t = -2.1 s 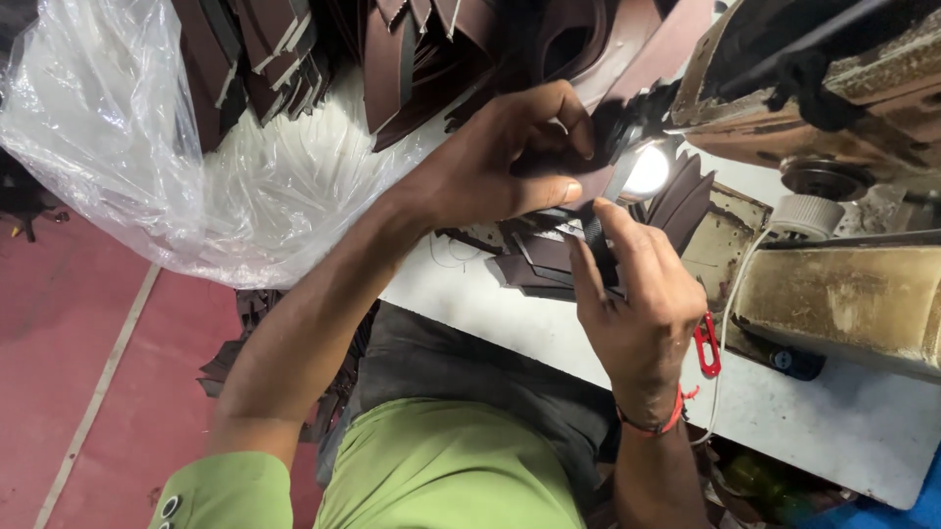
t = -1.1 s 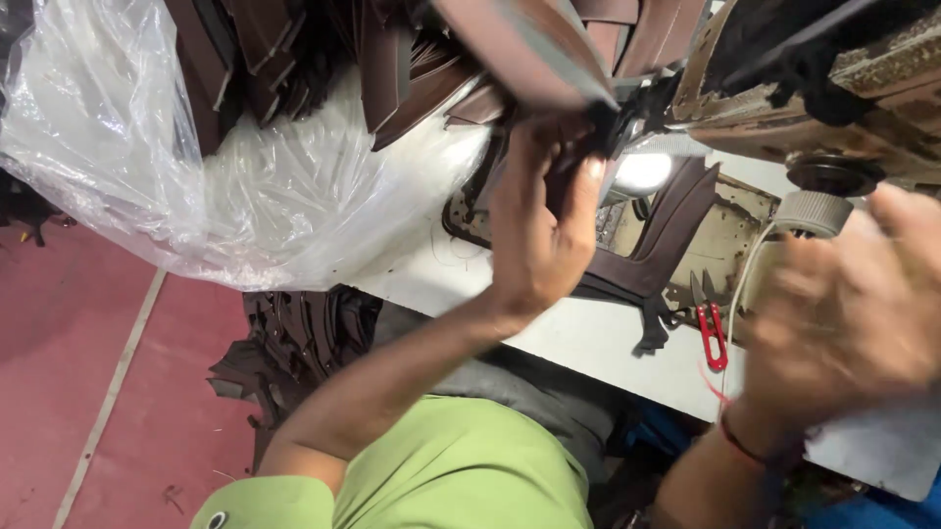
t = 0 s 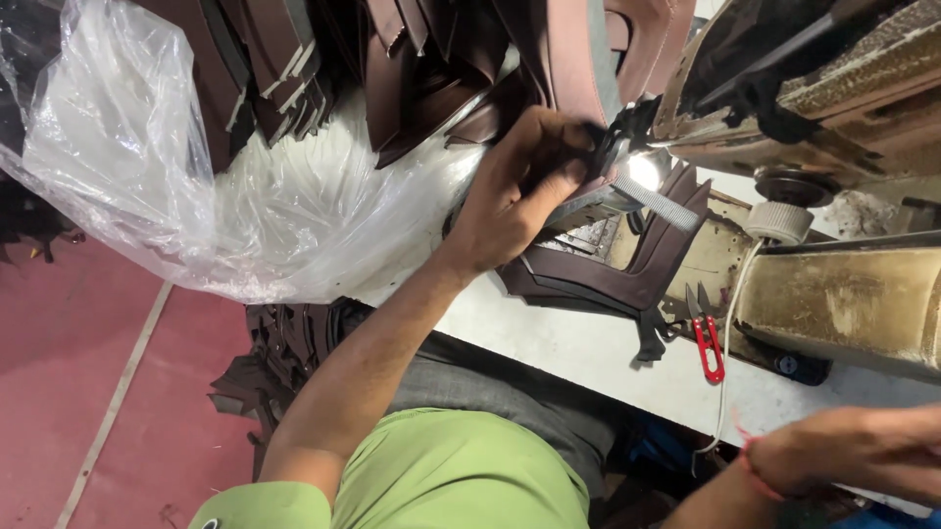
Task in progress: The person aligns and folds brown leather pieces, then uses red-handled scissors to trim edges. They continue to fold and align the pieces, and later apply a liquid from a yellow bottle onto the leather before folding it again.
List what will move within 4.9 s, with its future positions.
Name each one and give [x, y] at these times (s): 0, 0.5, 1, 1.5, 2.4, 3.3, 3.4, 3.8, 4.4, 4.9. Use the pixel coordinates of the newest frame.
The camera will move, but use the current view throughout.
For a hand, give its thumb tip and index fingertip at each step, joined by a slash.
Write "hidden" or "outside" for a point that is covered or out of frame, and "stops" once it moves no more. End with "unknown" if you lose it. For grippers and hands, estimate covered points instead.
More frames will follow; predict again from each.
angled brown leather piece: [576, 81] [558, 82] [579, 111] [595, 111] [616, 82] [626, 46] [625, 37] [613, 75] [604, 130] [613, 75]
stitched brown leather piece: hidden hidden [531, 49] [531, 49] [531, 49] [531, 49] [531, 49] [532, 65] [533, 83] [527, 30]
left hand: [576, 173]/[579, 149] [582, 167]/[579, 141] [568, 220]/[554, 168] [557, 234]/[542, 196] [581, 167]/[567, 134] [654, 70]/[631, 96] [643, 74]/[622, 96] [607, 17]/[616, 28] [549, 8]/[541, 39] [575, 59]/[609, 54]
right hand: [919, 414]/[910, 405] [597, 209]/[610, 174] [594, 204]/[612, 179] [592, 204]/[609, 178] [626, 216]/[656, 158] [643, 340]/[675, 304] [645, 356]/[674, 325] [599, 359]/[621, 328] [595, 350]/[611, 323] [645, 370]/[656, 348]

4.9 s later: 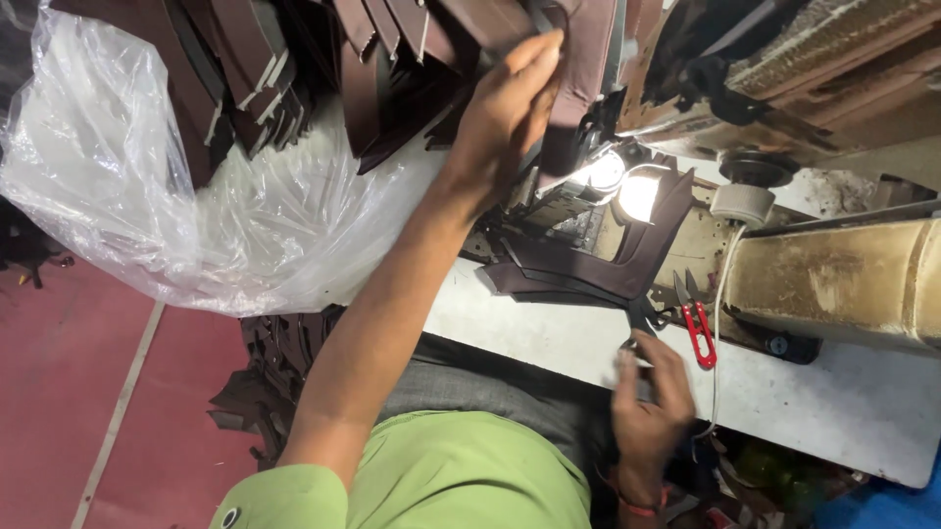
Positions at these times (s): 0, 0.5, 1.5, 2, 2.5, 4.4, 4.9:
stitched brown leather piece: [493, 26] [510, 88] [510, 88] [510, 88] [510, 88] [510, 88] [519, 76]
left hand: [537, 53]/[572, 46] [485, 228]/[491, 212] [489, 245]/[497, 227] [493, 246]/[497, 233] [491, 247]/[497, 232] [490, 245]/[496, 229] [491, 165]/[501, 156]
right hand: [633, 358]/[642, 335] [731, 447]/[743, 445] [705, 428]/[721, 407] [706, 507]/[723, 486] [705, 489]/[725, 473] [875, 473]/[916, 469] [787, 417]/[880, 430]

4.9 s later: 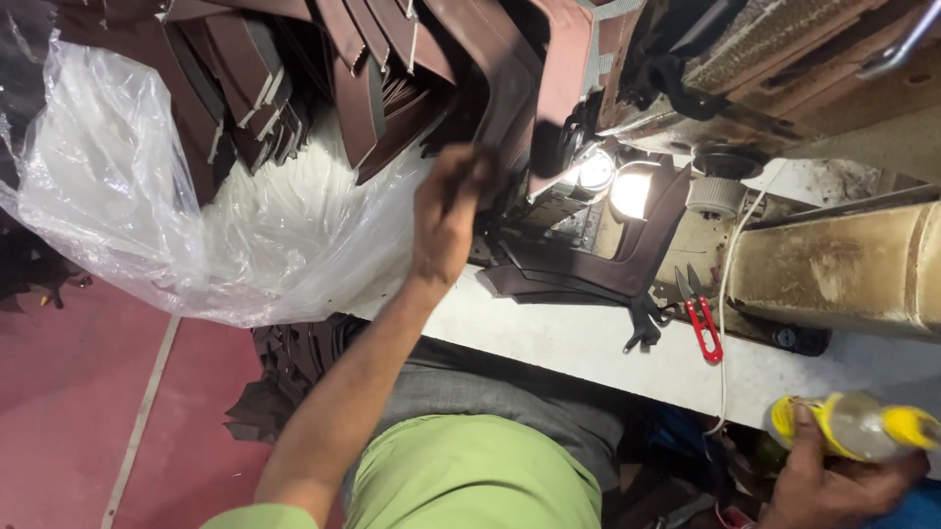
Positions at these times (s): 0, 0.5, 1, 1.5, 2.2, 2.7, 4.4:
yellow-labelled plastic bottle: [850, 426] [744, 253] [728, 213] [731, 210] [720, 216] [710, 213] hidden
angled brown leather piece: [565, 71] [566, 61] [568, 59] [568, 57] [562, 50] stops
stitched brown leather piece: [507, 81] [484, 47] stops
left hand: [482, 169]/[492, 160] [561, 95]/[596, 69] [566, 90]/[597, 68] [563, 97]/[599, 69] [560, 92]/[590, 67] stops
right hand: [799, 415]/[896, 426] [757, 281]/[778, 236] [758, 238]/[756, 222] [777, 236]/[764, 211] [764, 247]/[746, 199] [778, 246]/[740, 205] unknown

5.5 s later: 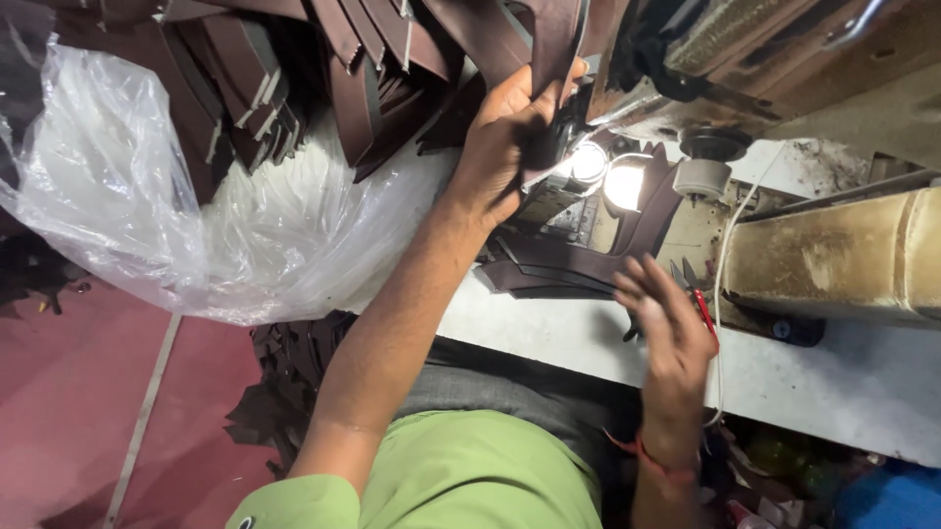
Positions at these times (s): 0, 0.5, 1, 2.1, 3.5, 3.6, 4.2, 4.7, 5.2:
angled brown leather piece: [615, 262] [615, 262] [617, 259] [615, 266] [524, 255] [527, 252] [531, 221] [529, 190] [530, 174]
left hand: [557, 85]/[582, 62] [558, 82]/[581, 71] [492, 190]/[489, 166] [545, 280]/[552, 270] [525, 191]/[526, 151] [526, 186]/[528, 147] [522, 275]/[515, 233] [511, 251]/[507, 213] [512, 219]/[506, 185]
right hand: [659, 301]/[655, 264] [599, 241]/[641, 158] [642, 224]/[670, 202] [653, 241]/[678, 217] [543, 207]/[556, 164] [546, 199]/[561, 158] [551, 187]/[561, 152] [548, 190]/[559, 157] [546, 198]/[555, 164]

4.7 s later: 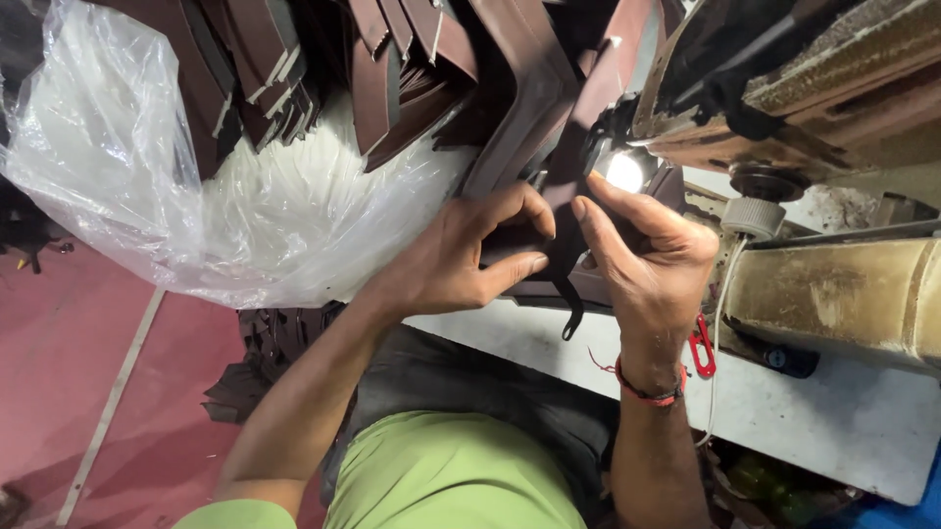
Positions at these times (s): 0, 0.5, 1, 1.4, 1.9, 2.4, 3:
angled brown leather piece: [563, 206] [566, 190] [577, 169] [589, 125] [574, 98] [565, 91] [567, 100]
left hand: [539, 265]/[540, 228] [543, 234]/[542, 199] [561, 196]/[564, 161] [562, 174]/[575, 140] [580, 169]/[575, 143] [554, 154]/[560, 125] [564, 185]/[562, 166]
right hand: [582, 207]/[596, 175] [578, 215]/[591, 181] [567, 247]/[574, 212] [588, 225]/[583, 197] [643, 223]/[618, 187] [909, 395]/[930, 407] [914, 383]/outside

